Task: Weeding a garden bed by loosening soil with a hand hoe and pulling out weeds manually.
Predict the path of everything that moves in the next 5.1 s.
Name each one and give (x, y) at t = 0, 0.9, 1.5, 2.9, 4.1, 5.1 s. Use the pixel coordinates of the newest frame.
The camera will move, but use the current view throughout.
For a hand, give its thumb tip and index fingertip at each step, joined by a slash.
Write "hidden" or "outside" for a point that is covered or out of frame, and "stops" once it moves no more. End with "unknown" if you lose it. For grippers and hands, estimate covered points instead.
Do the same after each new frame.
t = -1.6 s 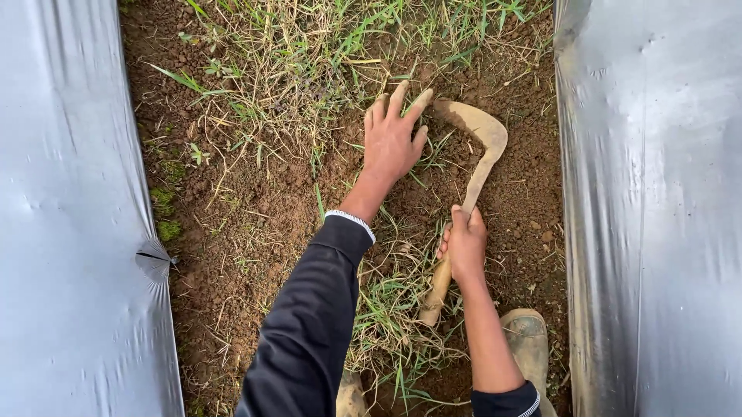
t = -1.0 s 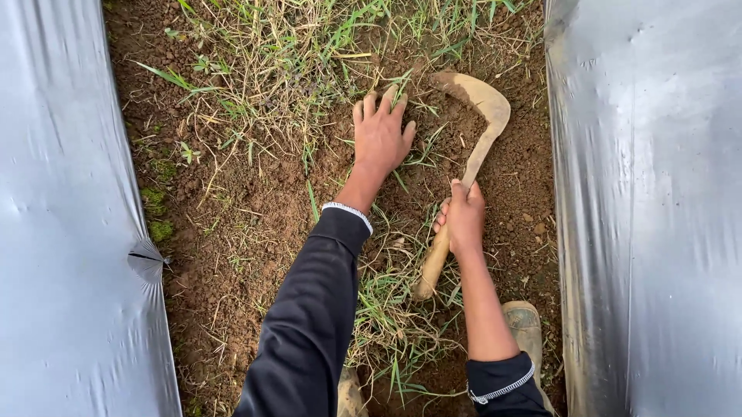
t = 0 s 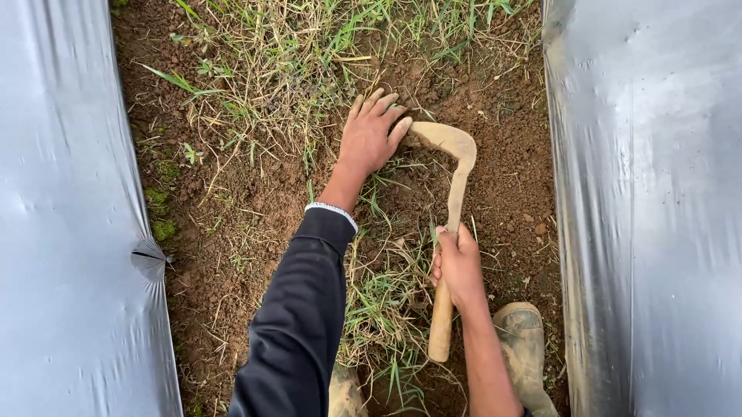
curved hand hoe with wooden handle: (453, 218) (489, 206) (508, 209) (460, 218) (427, 141) (399, 147)
left hand: (411, 120)/(405, 110) (428, 161)/(405, 134) (403, 168)/(418, 149) (397, 141)/(386, 100) (354, 132)/(319, 104) (340, 140)/(322, 117)
right hand: (442, 232)/(434, 232) (469, 219)/(464, 217) (489, 225)/(483, 225) (444, 236)/(443, 235) (418, 155)/(415, 151) (390, 159)/(389, 157)

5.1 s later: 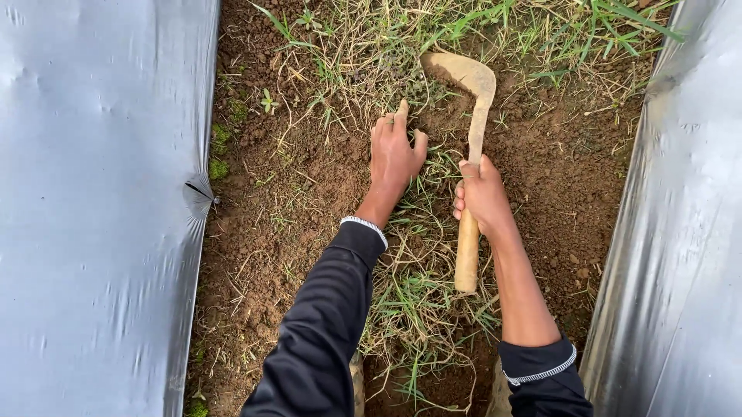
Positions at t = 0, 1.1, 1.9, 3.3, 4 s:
curved hand hoe with wooden handle: (474, 155) (475, 168) (497, 193) (555, 180) (551, 172)
tangled clump of dry weeds: (394, 79) (391, 96) (401, 99) (410, 110) (416, 152)
left hand: (414, 131)/(403, 103) (399, 127)/(401, 121) (429, 107)/(416, 97) (416, 121)/(418, 123) (420, 157)/(421, 156)
right hand: (464, 165)/(459, 162) (467, 180)/(477, 178) (490, 211)/(489, 204) (547, 199)/(543, 200) (533, 186)/(529, 185)

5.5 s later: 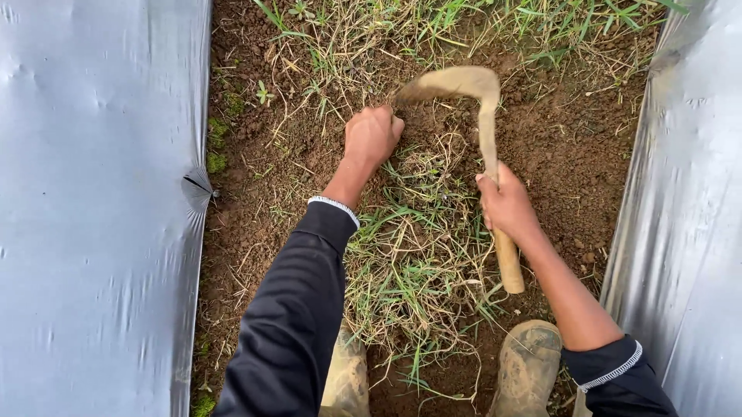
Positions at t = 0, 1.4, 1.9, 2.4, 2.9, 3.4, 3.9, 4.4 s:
curved hand hoe with wooden handle: (490, 162) (538, 187) (515, 189) (503, 199) (523, 196) (537, 125) (505, 151) (504, 148)
tangled clump of dry weeds: (427, 174) (427, 174) (444, 192) (439, 198) stops
left hand: (391, 123)/(390, 132) (452, 148)/(442, 108) (448, 161)/(438, 167) (445, 149)/(438, 112) (446, 150)/(437, 115) (443, 167)/(439, 153) stops
right hand: (483, 181)/(479, 173) (536, 208)/(529, 190) (502, 204)/(498, 204) (490, 213)/(484, 209) (516, 215)/(512, 202) (511, 144)/(509, 142) (492, 165)/(487, 165) (490, 162)/(487, 158)

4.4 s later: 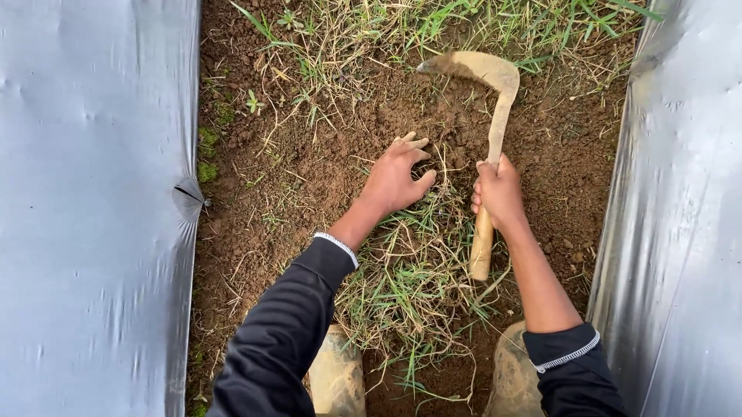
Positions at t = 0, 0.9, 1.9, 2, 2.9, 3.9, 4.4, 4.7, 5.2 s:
curved hand hoe with wooden handle: (494, 151) (495, 152) (483, 172) (484, 173) (577, 138) (502, 182) (544, 180) (498, 176) (489, 184)
left hand: (434, 175)/(431, 158) (434, 175)/(430, 158) (424, 152)/(423, 143) (423, 141)/(421, 123) (433, 156)/(429, 135) (427, 135)/(422, 99) (432, 138)/(431, 109) (411, 141)/(411, 137) (405, 126)/(396, 108)
right hand: (481, 165)/(477, 160) (482, 168)/(479, 163) (475, 185)/(469, 182) (474, 185)/(470, 183) (546, 162)/(543, 155) (490, 197)/(487, 196) (535, 198)/(526, 187) (485, 192)/(481, 186) (478, 201)/(475, 194)

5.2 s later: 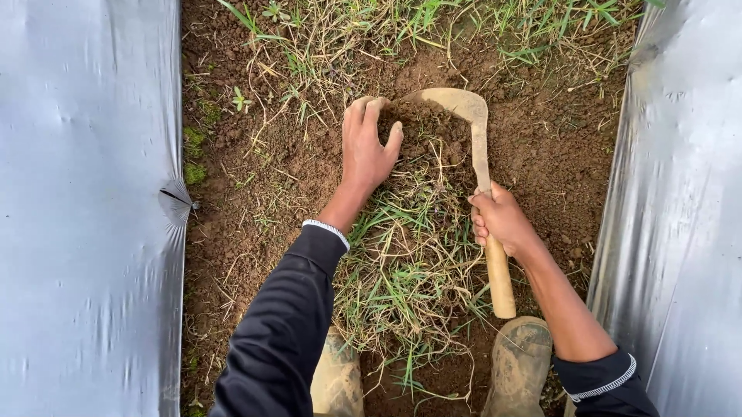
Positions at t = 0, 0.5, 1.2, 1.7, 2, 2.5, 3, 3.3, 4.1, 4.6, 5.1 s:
curved hand hoe with wooden handle: (483, 183) (501, 199) (519, 171) (508, 201) (523, 153) (468, 131) (455, 127) (457, 51) (492, 127) (446, 102) (454, 123)
bunch of green grass and dry stems: (294, 60) (294, 60) (294, 60) (294, 60) (294, 60) (294, 60) (294, 60) (294, 60) (294, 60) (310, 46) (326, 46)
left hand: (397, 124)/(388, 105) (424, 134)/(422, 115) (412, 145)/(407, 144) (414, 140)/(410, 119) (426, 178)/(431, 172) (383, 137)/(361, 100) (383, 145)/(366, 107) (381, 145)/(364, 107) (386, 75)/(370, 32) (356, 72)/(368, 56) (383, 75)/(385, 41)
right hand: (473, 200)/(469, 193) (498, 222)/(492, 202) (495, 191)/(494, 188) (510, 227)/(501, 207) (508, 168)/(500, 165) (460, 144)/(458, 135) (447, 141)/(444, 136) (442, 69)/(442, 59) (487, 147)/(482, 150) (437, 122)/(442, 112) (443, 140)/(440, 139)

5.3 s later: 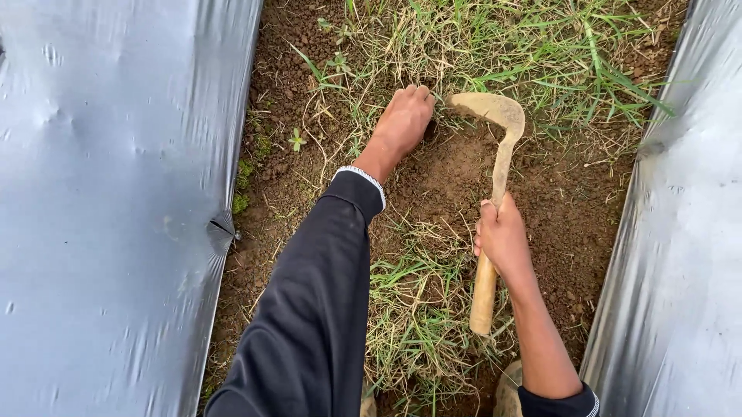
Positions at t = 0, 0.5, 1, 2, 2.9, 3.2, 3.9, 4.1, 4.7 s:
curved hand hoe with wooden handle: (499, 191) (485, 248) (517, 217) (464, 149) (441, 193) (451, 211) (440, 207) (479, 224) (488, 207)
bunch of green grass and dry stems: (392, 100) (385, 137) (361, 107) (353, 130) (353, 138) (359, 144) (359, 156) (379, 176) (395, 170)
left hand: (422, 111)/(426, 109) (411, 180)/(401, 171) (398, 141)/(389, 87) (348, 140)/(344, 141) (354, 139)/(332, 141) (355, 152)/(340, 159) (364, 167)/(355, 170) (384, 190)/(375, 190) (383, 181)/(367, 148)
right hand: (489, 208)/(483, 203) (478, 260)/(469, 260) (502, 231)/(498, 233) (445, 176)/(444, 177) (436, 215)/(433, 207) (442, 233)/(451, 214) (433, 230)/(440, 221) (478, 251)/(479, 235) (482, 225)/(480, 216)

